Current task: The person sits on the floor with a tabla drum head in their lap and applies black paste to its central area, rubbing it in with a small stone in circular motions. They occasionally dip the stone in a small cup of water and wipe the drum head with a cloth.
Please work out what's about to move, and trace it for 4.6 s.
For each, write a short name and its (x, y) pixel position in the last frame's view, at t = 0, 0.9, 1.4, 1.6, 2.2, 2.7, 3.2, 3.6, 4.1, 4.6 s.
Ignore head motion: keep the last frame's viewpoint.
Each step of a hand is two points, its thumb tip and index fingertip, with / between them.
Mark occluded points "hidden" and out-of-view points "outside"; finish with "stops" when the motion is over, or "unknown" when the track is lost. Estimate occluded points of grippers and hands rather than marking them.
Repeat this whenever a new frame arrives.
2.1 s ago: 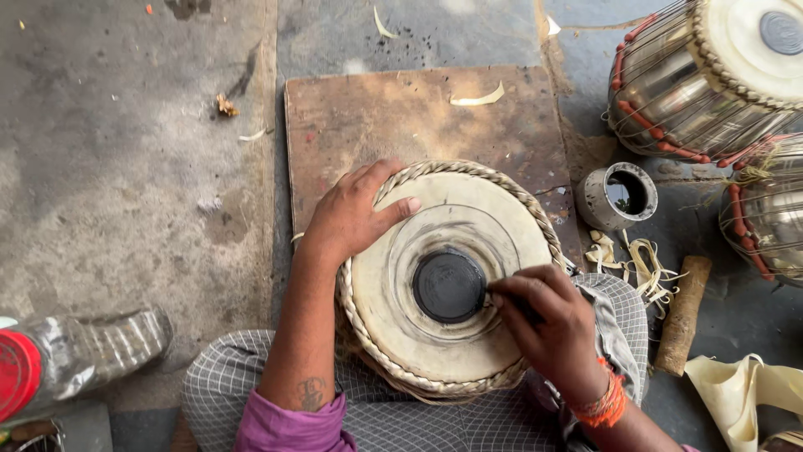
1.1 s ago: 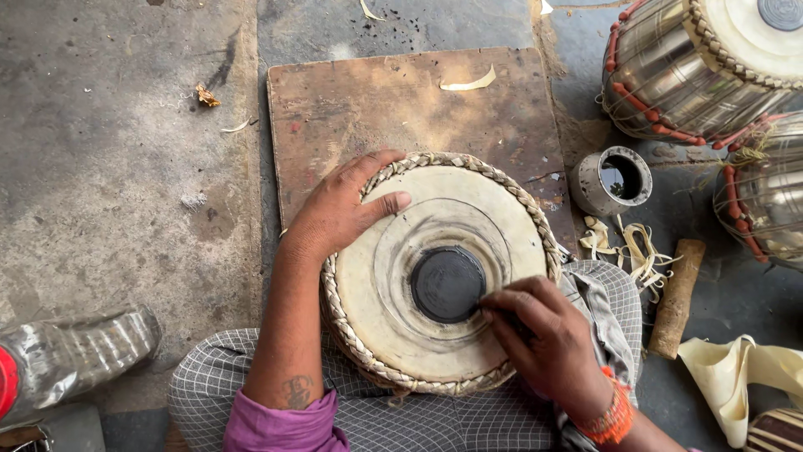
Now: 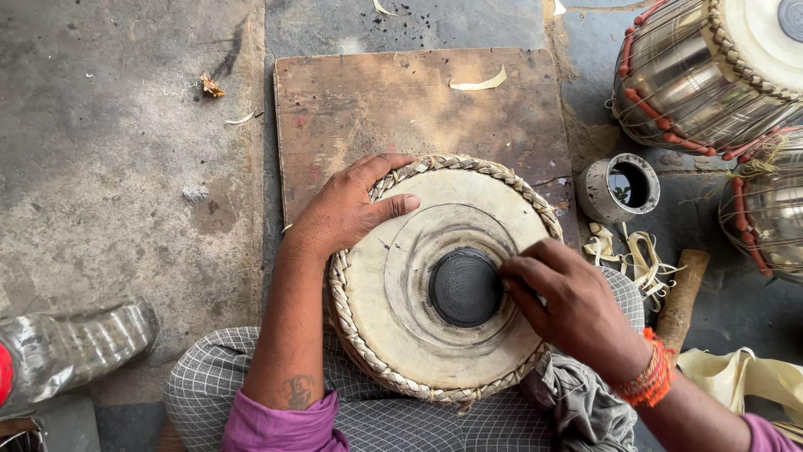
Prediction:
small dark rubbing stone: (524, 284) (528, 292) (484, 256) (506, 263) (538, 249) (491, 256) (537, 308) (524, 239) (509, 252) (554, 260)
left hand: (421, 206)/(412, 158) (420, 208)/(411, 162) (421, 209)/(412, 160) (419, 212)/(414, 160) (422, 189)/(402, 140) (428, 207)/(422, 164) (422, 197)/(404, 160) (430, 203)/(423, 147) (429, 213)/(421, 158) (415, 199)/(393, 157)
right hand: (506, 285)/(503, 268) (514, 294)/(506, 278) (469, 261)/(459, 242) (494, 271)/(484, 252) (515, 252)/(514, 239) (478, 262)/(465, 244) (509, 299)/(512, 285) (505, 245)/(502, 231) (498, 258)/(487, 239) (525, 252)/(531, 240)

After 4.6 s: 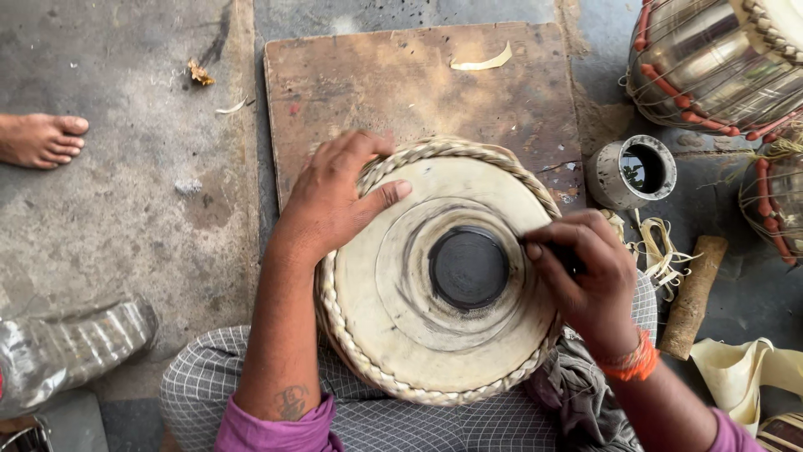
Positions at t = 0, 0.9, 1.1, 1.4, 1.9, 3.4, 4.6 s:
small dark rubbing stone: (560, 254) (542, 274) (545, 297) (537, 236) (528, 256) (541, 252) (526, 237)
left hand: (412, 189)/(388, 145) (420, 198)/(415, 130) (419, 192)/(416, 135) (419, 192)/(413, 141) (411, 174)/(415, 144) (383, 168)/(369, 158) (410, 159)/(391, 119)
right hand: (528, 245)/(535, 232) (520, 279)/(519, 264) (521, 285)/(523, 270) (515, 240)/(513, 226) (509, 255)/(507, 239) (516, 247)/(516, 234) (503, 238)/(500, 223)

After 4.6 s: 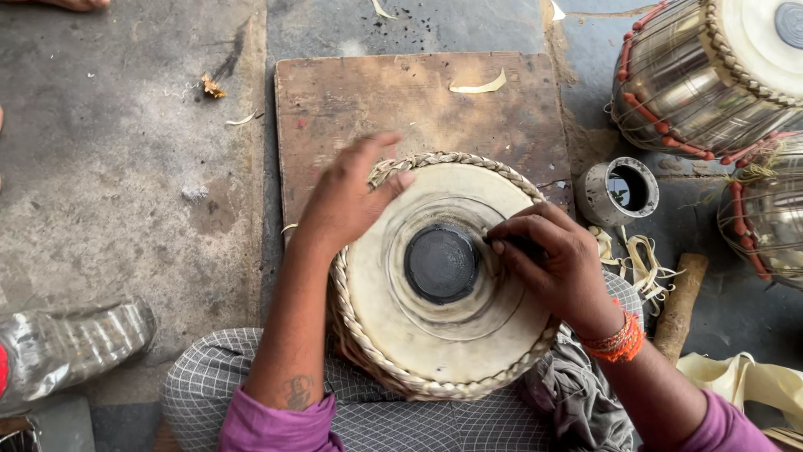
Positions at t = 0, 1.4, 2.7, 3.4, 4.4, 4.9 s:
small dark rubbing stone: (522, 246) (509, 242) (538, 271) (515, 308) (520, 316) (527, 243)
left hand: (415, 171)/(398, 134) (420, 177)/(423, 150) (393, 175)/(365, 147) (410, 177)/(418, 154) (406, 175)/(412, 154) (414, 182)/(416, 151)
right hand: (500, 246)/(497, 233) (488, 246)/(486, 230) (512, 265)/(510, 252) (496, 307)/(495, 289) (501, 312)/(500, 296) (506, 244)/(504, 230)

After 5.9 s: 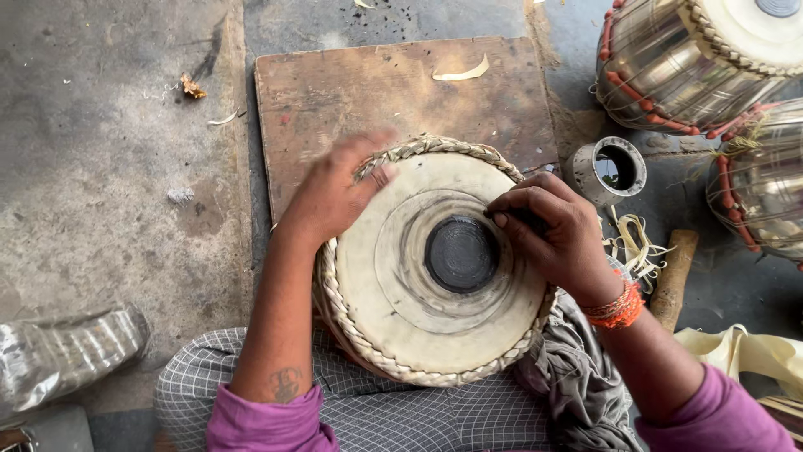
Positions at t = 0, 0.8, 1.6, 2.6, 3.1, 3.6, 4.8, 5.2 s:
small dark rubbing stone: (523, 218) (523, 306) (505, 244) (489, 226) (519, 245) (479, 227) hidden hidden
grey wiping cloth: (580, 370) (580, 370) (580, 370) (580, 370) (580, 370) (580, 370) (580, 370) (670, 391)
left hand: (401, 165)/(399, 131) (388, 171)/(387, 148) (388, 170)/(390, 148) (394, 173)/(398, 149) (373, 162)/(359, 159) (395, 168)/(401, 149) (360, 155)/(353, 133) (581, 377)/(579, 347)
right hand: (499, 220)/(498, 207) (499, 293)/(501, 280) (487, 243)/(484, 227) (475, 231)/(467, 212) (494, 242)/(493, 229) (460, 233)/(453, 215) (536, 203)/(543, 184) (620, 321)/(612, 323)

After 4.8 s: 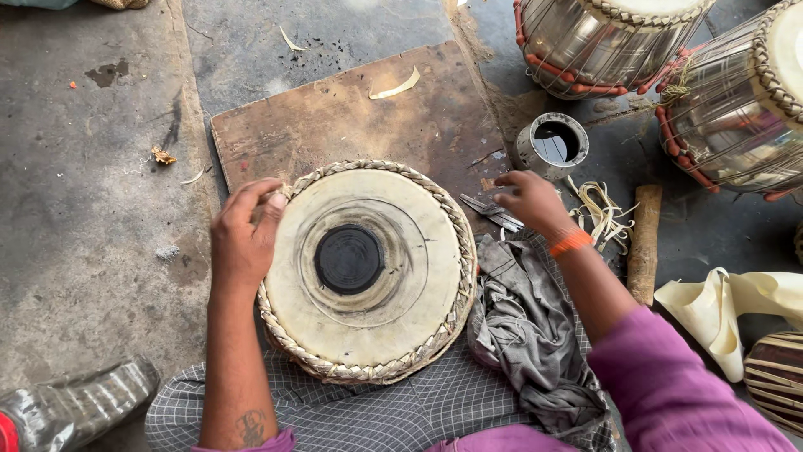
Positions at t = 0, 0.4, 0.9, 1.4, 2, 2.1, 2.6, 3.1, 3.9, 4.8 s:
tabla drum with braided rim and smudged head: (366, 270) (362, 265) (362, 265) (362, 265) (362, 265) (362, 265) (386, 271) (385, 273) (383, 255) (362, 256)
grey wiping cloth: (533, 329) (550, 335) (559, 357) (562, 427) (552, 333) (515, 336) (471, 325) (473, 356) (497, 320) (464, 374)
left hand: (288, 187)/(280, 168) (530, 348)/(524, 320) (517, 405)/(510, 388) (466, 451)/(453, 409) outside/(432, 409) (356, 383)/(366, 341) (315, 207)/(318, 187) (311, 211)/(315, 193) (276, 222)/(274, 207) (416, 294)/(415, 321)
right hand: (481, 192)/(487, 173) (575, 288)/(573, 291) (580, 332)/(594, 300) (703, 430)/(662, 384) (607, 260)/(592, 203) (533, 252)/(509, 199) (403, 232)/(377, 222) (440, 275)/(419, 257) (546, 292)/(508, 262) (534, 430)/(535, 408)

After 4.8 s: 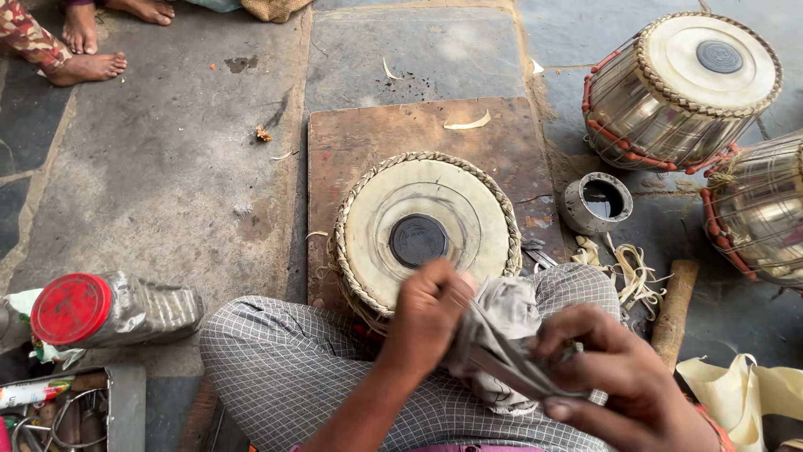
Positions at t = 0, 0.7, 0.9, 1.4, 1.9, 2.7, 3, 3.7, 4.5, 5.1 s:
tabla drum with braided rim and smudged head: (428, 241) (435, 259) (433, 255) (429, 253) (430, 251) (437, 253) (425, 242) (425, 242) (424, 250) (426, 258)
grey wiping cloth: (502, 345) (518, 345) (517, 332) (518, 331) (515, 357) (530, 334) (526, 318) (511, 352) (533, 297) (528, 309)
left hand: (465, 284)/(460, 307) (383, 193)/(372, 185) (401, 194)/(395, 173) (394, 202)/(396, 183) (388, 202)/(393, 181) (363, 206)/(362, 189) (462, 275)/(452, 225) (480, 275)/(469, 304) (364, 191)/(346, 177) (388, 201)/(392, 182)
right hand: (555, 406)/(559, 388) (512, 248)/(499, 219) (502, 232)/(476, 203) (489, 270)/(456, 247) (513, 301)/(475, 270) (551, 298)/(532, 269) (568, 300)/(547, 300) (585, 394)/(588, 381) (518, 221)/(516, 197) (483, 247)/(451, 224)

